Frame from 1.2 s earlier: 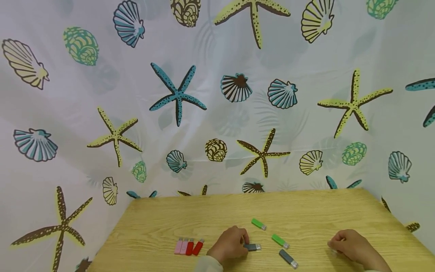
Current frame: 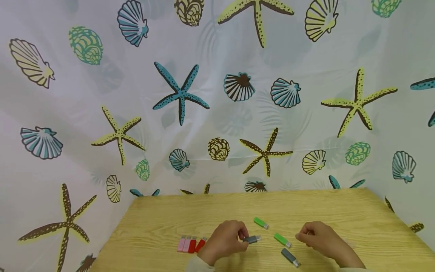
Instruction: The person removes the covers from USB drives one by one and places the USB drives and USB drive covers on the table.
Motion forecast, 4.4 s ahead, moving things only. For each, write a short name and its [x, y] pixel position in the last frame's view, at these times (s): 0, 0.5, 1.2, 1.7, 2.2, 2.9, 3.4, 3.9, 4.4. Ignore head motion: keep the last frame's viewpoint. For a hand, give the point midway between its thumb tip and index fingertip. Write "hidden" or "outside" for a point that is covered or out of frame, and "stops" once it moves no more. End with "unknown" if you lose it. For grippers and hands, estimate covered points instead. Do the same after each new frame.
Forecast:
gray USB drive: [251, 240] [252, 240] [252, 246] [251, 248] [252, 248] [254, 253] hidden hidden hidden
clear USB cover: [258, 238] [260, 238] [263, 245] [261, 247] hidden hidden hidden hidden hidden
left hand: [247, 238] [249, 237] [249, 242] [249, 244] [253, 235] [253, 244] [255, 248] [255, 255] [256, 262]
right hand: [296, 233] [276, 232] [265, 236] [261, 242] [260, 240] [259, 243] [260, 246] [261, 254] [262, 259]

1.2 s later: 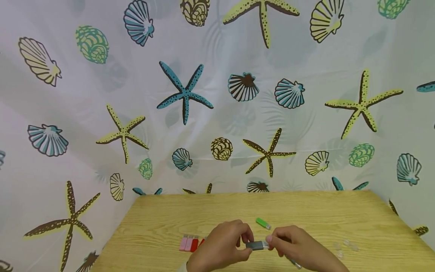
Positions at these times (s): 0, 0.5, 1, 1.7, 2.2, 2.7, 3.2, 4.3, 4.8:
gray USB drive: [256, 246] [254, 248] [255, 247] [258, 253] hidden hidden hidden [249, 257] [248, 251]
clear USB cover: [266, 245] [264, 247] hidden hidden hidden hidden hidden hidden [260, 252]
left hand: [252, 242] [252, 244] [257, 235] [257, 244] [259, 248] [259, 255] [260, 261] [258, 251] [257, 247]
right hand: [268, 236] [264, 242] [263, 240] [263, 243] [264, 246] [264, 253] [266, 259] [263, 254] [263, 246]

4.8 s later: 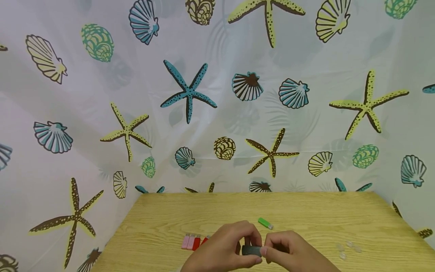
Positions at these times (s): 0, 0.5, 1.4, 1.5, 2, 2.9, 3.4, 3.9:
gray USB drive: [251, 251] [251, 248] [250, 245] [249, 243] [240, 237] [221, 235] [218, 238] [214, 242]
clear USB cover: [263, 252] [262, 249] [271, 240] [273, 239] [292, 229] [305, 226] [311, 225] [316, 228]
left hand: [260, 247] [259, 243] [257, 241] [256, 239] [246, 235] [228, 228] [224, 231] [219, 235]
right hand: [266, 246] [262, 242] [271, 235] [273, 233] [290, 224] [301, 221] [307, 221] [311, 223]

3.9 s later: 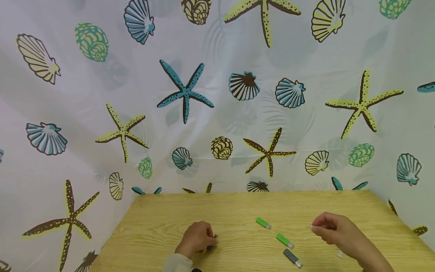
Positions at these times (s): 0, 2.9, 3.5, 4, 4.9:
clear USB cover: [313, 227] [350, 252] hidden hidden hidden
right hand: [308, 222] [342, 246] unknown

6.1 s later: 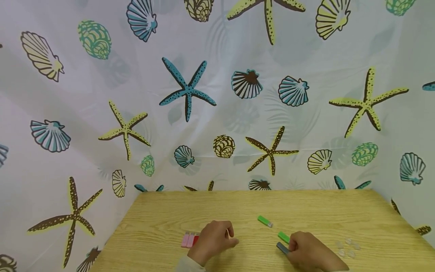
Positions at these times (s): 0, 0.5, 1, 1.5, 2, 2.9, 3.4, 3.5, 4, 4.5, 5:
gray USB drive: [283, 249] [271, 243] [259, 251] [254, 253] [253, 253] [252, 258] [252, 259] [252, 259] [251, 259] [250, 256] [248, 249]
left hand: [236, 235] [245, 239] [254, 244] [258, 250] [258, 250] [258, 254] [258, 256] [258, 257] [257, 255] [255, 253] [251, 247]
right hand: [287, 248] [275, 244] [264, 247] [258, 249] [259, 250] [259, 253] [260, 256] [260, 257] [261, 255] [263, 250] [266, 246]

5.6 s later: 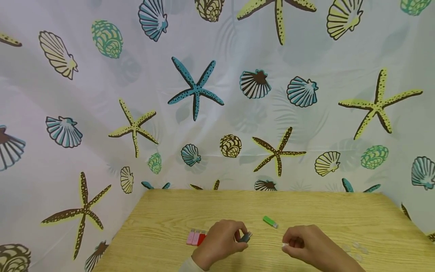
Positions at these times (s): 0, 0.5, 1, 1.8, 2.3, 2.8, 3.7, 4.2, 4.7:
gray USB drive: [245, 238] [241, 236] [238, 235] [230, 236] [228, 237] [227, 238] [225, 239] hidden hidden
clear USB cover: [285, 246] [298, 241] [309, 237] [336, 239] [362, 248] [369, 260] [369, 260] [370, 262] hidden
left hand: [249, 237] [244, 235] [241, 234] [232, 233] [229, 234] stops
right hand: [280, 241] [293, 238] [303, 233] [329, 233] [358, 248] [366, 255] [367, 255] unknown

